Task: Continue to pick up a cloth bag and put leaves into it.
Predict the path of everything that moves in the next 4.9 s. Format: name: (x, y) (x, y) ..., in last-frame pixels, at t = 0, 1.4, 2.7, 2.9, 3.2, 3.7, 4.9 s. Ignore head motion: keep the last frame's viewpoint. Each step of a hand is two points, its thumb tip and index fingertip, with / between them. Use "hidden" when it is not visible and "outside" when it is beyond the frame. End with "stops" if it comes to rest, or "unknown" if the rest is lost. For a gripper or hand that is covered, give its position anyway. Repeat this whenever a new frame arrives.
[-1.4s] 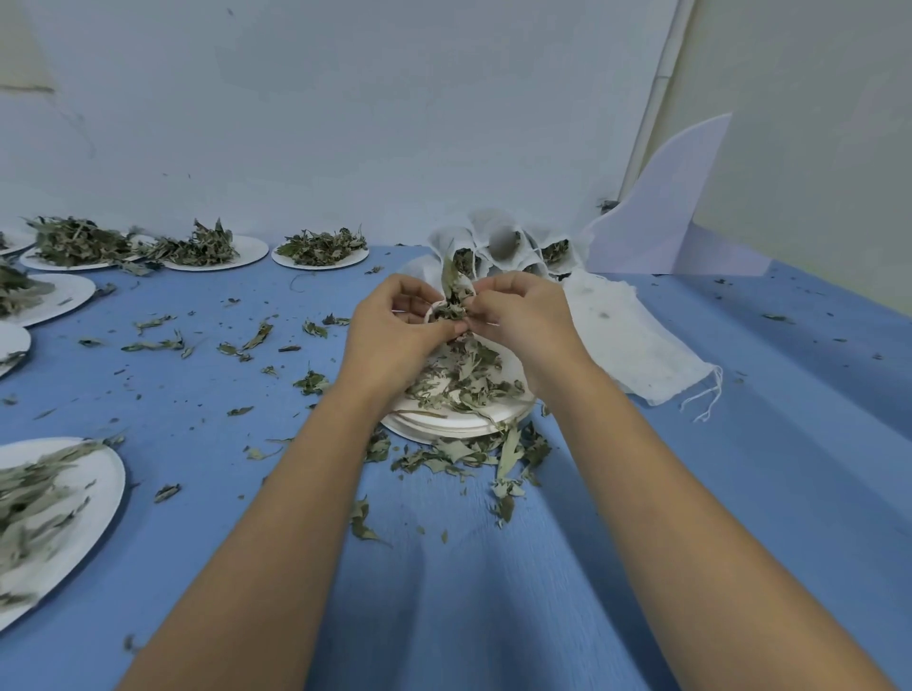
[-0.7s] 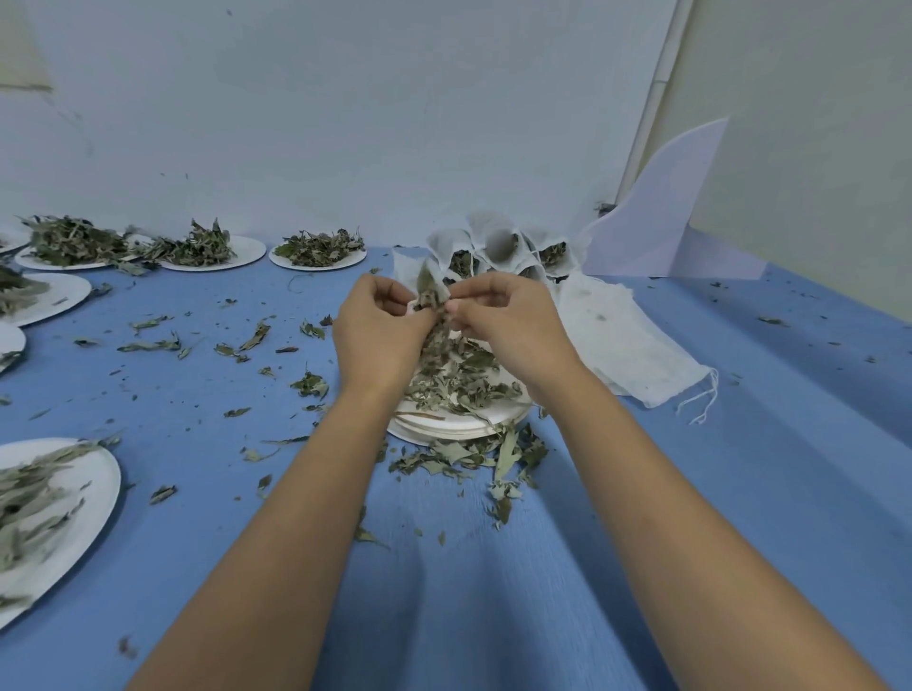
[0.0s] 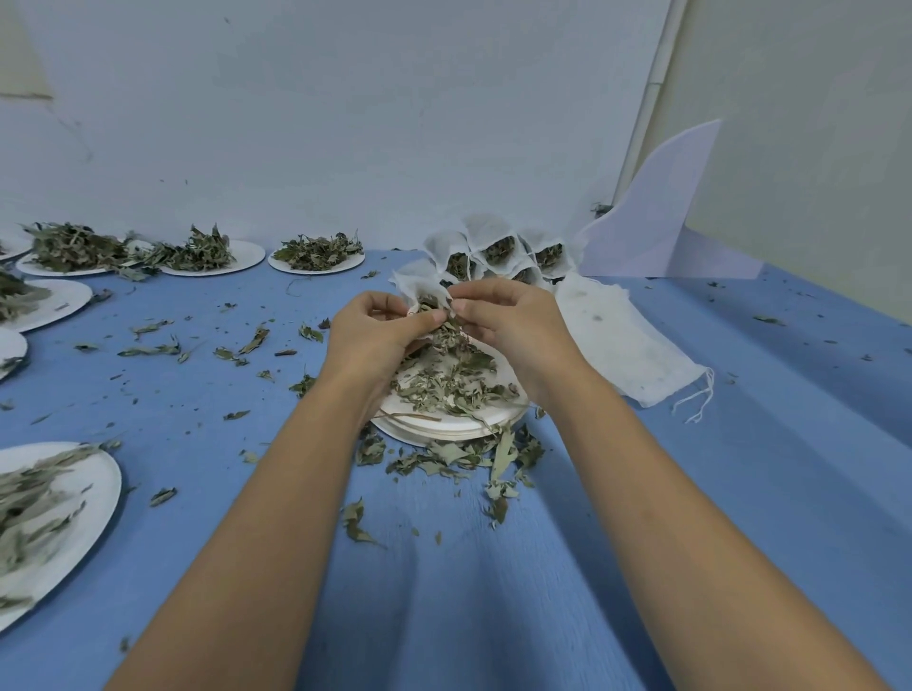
white drawstring cloth bag: (420, 289) (446, 292) (423, 282) (416, 284) (432, 298) (416, 294) (388, 285)
bunch of dried leaves: (439, 316) (444, 311) (417, 281) (413, 285) (435, 303) (418, 298) hidden
bunch of dried leaf bits: (453, 379) (453, 379) (453, 379) (453, 379) (453, 379) (453, 379) (430, 346)
left hand: (444, 312)/(408, 305) (421, 298)/(419, 270) (388, 267)/(393, 266) (386, 279)/(383, 268) (423, 278)/(422, 284) (383, 271)/(389, 280) (348, 265)/(352, 275)
right hand: (453, 306)/(448, 293) (467, 316)/(478, 269) (458, 286)/(470, 249) (437, 308)/(454, 277) (453, 284)/(455, 278) (436, 381)/(450, 300) (401, 353)/(398, 338)

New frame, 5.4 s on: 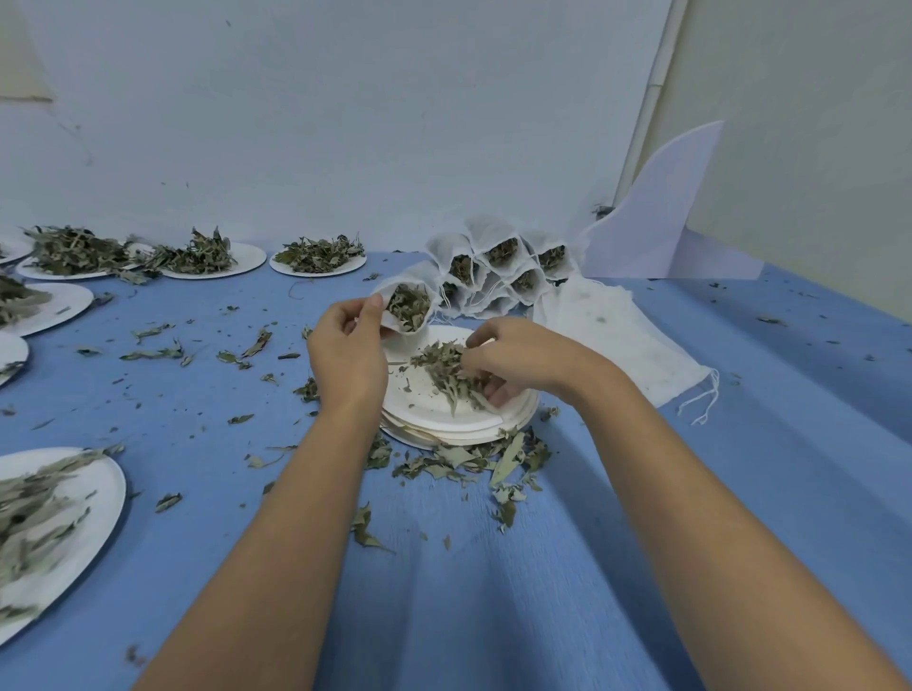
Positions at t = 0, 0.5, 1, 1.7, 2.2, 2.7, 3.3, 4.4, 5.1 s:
white drawstring cloth bag: (408, 309) (405, 314) (417, 301) (384, 295) (399, 291) (372, 297) (423, 297) (430, 306) (413, 307)
bunch of dried leaf bits: (452, 370) (447, 377) (435, 370) (462, 326) (483, 329) (449, 301) (451, 311) (422, 331) (411, 309)
left hand: (371, 291)/(380, 303) (369, 297)/(375, 308) (392, 297)/(392, 300) (447, 303)/(450, 305) (503, 338)/(479, 310) (450, 307)/(431, 310) (451, 309)/(432, 310) (421, 315)/(398, 308) (412, 309)/(381, 304)
right hand: (465, 364)/(467, 359) (439, 397)/(416, 353) (446, 365)/(435, 354) (460, 314)/(452, 305) (482, 297)/(468, 296) (471, 293)/(453, 283) (467, 305)/(459, 296) (442, 319)/(434, 319) (456, 385)/(460, 349)

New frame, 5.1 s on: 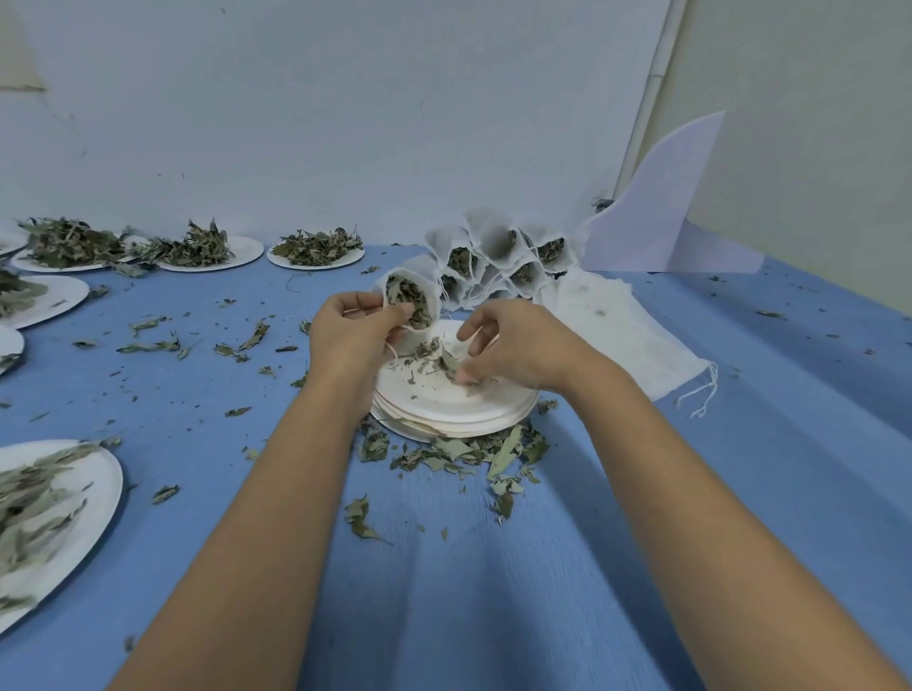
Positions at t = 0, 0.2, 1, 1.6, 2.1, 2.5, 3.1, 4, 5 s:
white drawstring cloth bag: (410, 299) (401, 297) (404, 297) (406, 300) (421, 301) (419, 290) (355, 313) (344, 329) (399, 288)
bunch of dried leaf bits: (409, 301) (400, 298) (402, 302) (403, 306) (419, 304) (430, 306) hidden hidden (399, 285)
left hand: (410, 302)/(378, 296) (401, 303)/(374, 299) (392, 298)/(374, 298) (393, 306)/(378, 305) (405, 303)/(395, 297) (411, 301)/(403, 294) (449, 308)/(443, 305) (435, 301)/(427, 295) (366, 279)/(359, 282)
right hand: (454, 377)/(458, 341) (442, 347)/(443, 317) (435, 367)/(411, 328) (415, 367)/(410, 361) (447, 349)/(427, 346) (444, 312)/(437, 294) (464, 301)/(460, 299) (453, 301)/(427, 305) (432, 324)/(427, 328)

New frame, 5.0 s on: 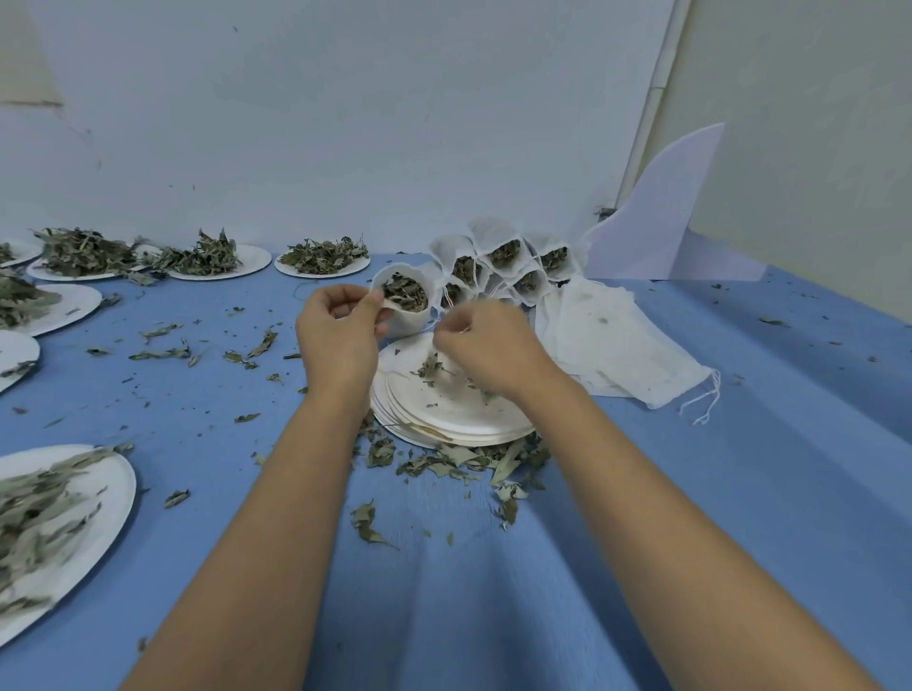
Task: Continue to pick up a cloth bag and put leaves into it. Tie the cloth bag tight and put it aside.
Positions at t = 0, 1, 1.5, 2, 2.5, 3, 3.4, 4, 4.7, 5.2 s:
white drawstring cloth bag: (405, 296) (413, 291) (425, 294) (430, 296) (437, 223) (530, 218) stops
bunch of dried leaf bits: (405, 293) (415, 295) (420, 296) (431, 296) (434, 214) (533, 225) (534, 237) hidden hidden hidden
left hand: (373, 288)/(366, 291) (416, 301)/(410, 298) (408, 294)/(398, 292) (412, 283)/(412, 271) (396, 217)/(412, 205) (484, 225)/(513, 203) (435, 242)/(464, 222) (285, 283)/(288, 275) (306, 279)/(316, 274) (246, 285)/(258, 291)
right hand: (437, 332)/(432, 336) (435, 296)/(411, 307) (461, 318)/(454, 320) (458, 299)/(446, 281) (472, 213)/(454, 210) (567, 233)/(551, 223) (567, 245)/(551, 230) (385, 232)/(384, 232) (351, 260)/(346, 253) (353, 289)/(356, 287)

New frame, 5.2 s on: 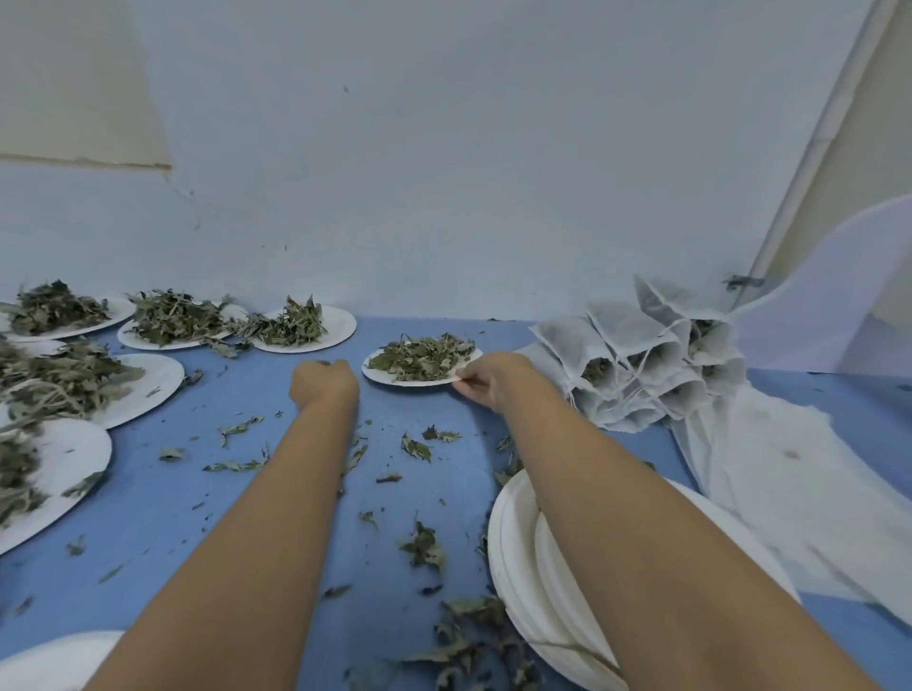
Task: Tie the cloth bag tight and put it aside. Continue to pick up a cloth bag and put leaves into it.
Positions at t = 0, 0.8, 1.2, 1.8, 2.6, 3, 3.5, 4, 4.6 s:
white drawstring cloth bag: (812, 492) (812, 492) (812, 492) (812, 492) (799, 462) (795, 458) (627, 365) (527, 396) (545, 402)
paper plate of dried leaves: (422, 365) (629, 482) (671, 580) (632, 558) (631, 589) stops
stack of white paper plates: (567, 587) (567, 587) (567, 587) (597, 609) (640, 679) stops
clump of dried green leaves: (422, 356) (629, 468) (673, 562) (630, 542) (623, 565) stops
left hand: (333, 367)/(346, 375) (519, 464)/(515, 457) (538, 535)/(550, 532) (532, 480)/(501, 455) (741, 496)/(765, 460) (706, 506)/(747, 474) (712, 474)/(695, 397) (565, 409)/(563, 418) (531, 410)/(531, 398)
right hand: (451, 378)/(453, 373) (707, 452)/(733, 481) (758, 540)/(726, 513) (708, 491)/(679, 485) (849, 578)/(819, 558) (870, 542)/(819, 482) (719, 382)/(703, 348) (579, 437)/(555, 413) (633, 430)/(643, 410)

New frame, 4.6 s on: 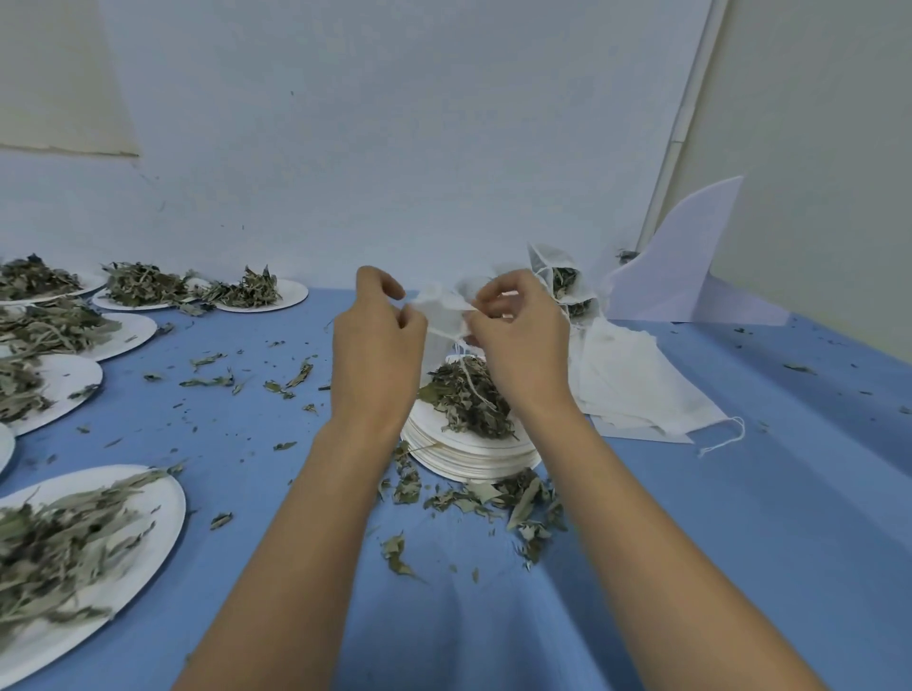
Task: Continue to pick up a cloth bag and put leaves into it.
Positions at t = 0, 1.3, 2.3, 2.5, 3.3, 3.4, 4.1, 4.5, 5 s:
white drawstring cloth bag: (440, 322) (400, 314) (415, 322) (406, 326) (437, 340) (437, 348) (434, 348) (442, 359) (455, 344)
clump of dried green leaves: (467, 396) (467, 396) (467, 396) (467, 396) (467, 396) (467, 396) (476, 390) (488, 351) (468, 367)
left hand: (404, 297)/(403, 289) (369, 279)/(382, 278) (386, 298)/(411, 296) (377, 301)/(403, 303) (415, 322)/(419, 323) (407, 322)/(411, 325) (400, 321)/(412, 325) (416, 332)/(424, 340) (442, 324)/(450, 332)
right hand: (474, 315)/(475, 297) (435, 325)/(427, 304) (428, 339)/(424, 339) (413, 347)/(410, 368) (452, 340)/(449, 323) (463, 351)/(466, 324) (488, 387)/(476, 369) (493, 331)/(489, 312) (478, 357)/(469, 338)

